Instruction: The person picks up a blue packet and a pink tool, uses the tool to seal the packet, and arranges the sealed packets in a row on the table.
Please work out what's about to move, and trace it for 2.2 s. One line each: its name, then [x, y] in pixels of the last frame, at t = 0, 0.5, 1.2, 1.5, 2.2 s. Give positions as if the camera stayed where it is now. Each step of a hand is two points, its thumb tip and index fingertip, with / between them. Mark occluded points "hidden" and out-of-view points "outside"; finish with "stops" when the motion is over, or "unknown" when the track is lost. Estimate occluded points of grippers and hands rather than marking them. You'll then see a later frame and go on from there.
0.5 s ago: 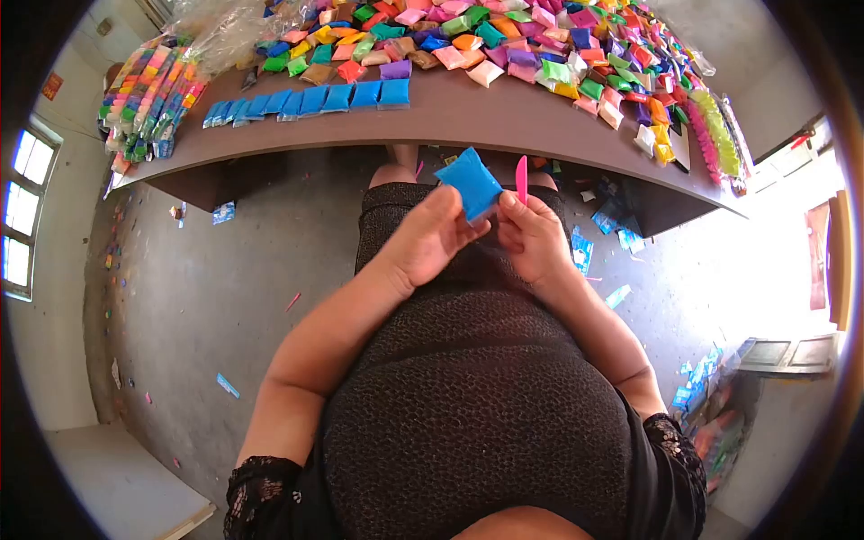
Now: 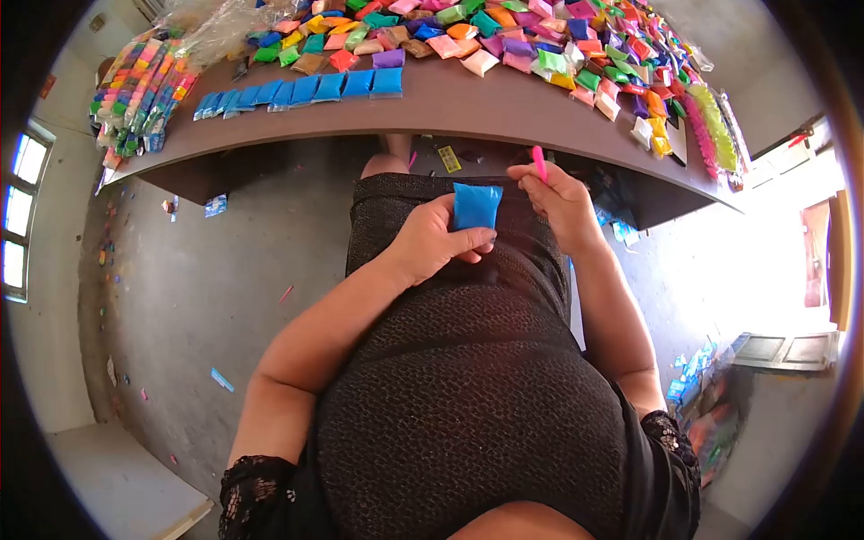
pink plastic tool: [540, 166] [517, 161] [516, 144] [526, 163] [501, 190]
left hand: [487, 230]/[487, 212] [488, 233]/[476, 231] [494, 235]/[490, 228] [483, 218]/[481, 211] [485, 226]/[489, 217]
right hand: [529, 177]/[516, 173] [497, 179]/[495, 178] [495, 169]/[487, 178] [506, 175]/[488, 168] [479, 205]/[475, 201]

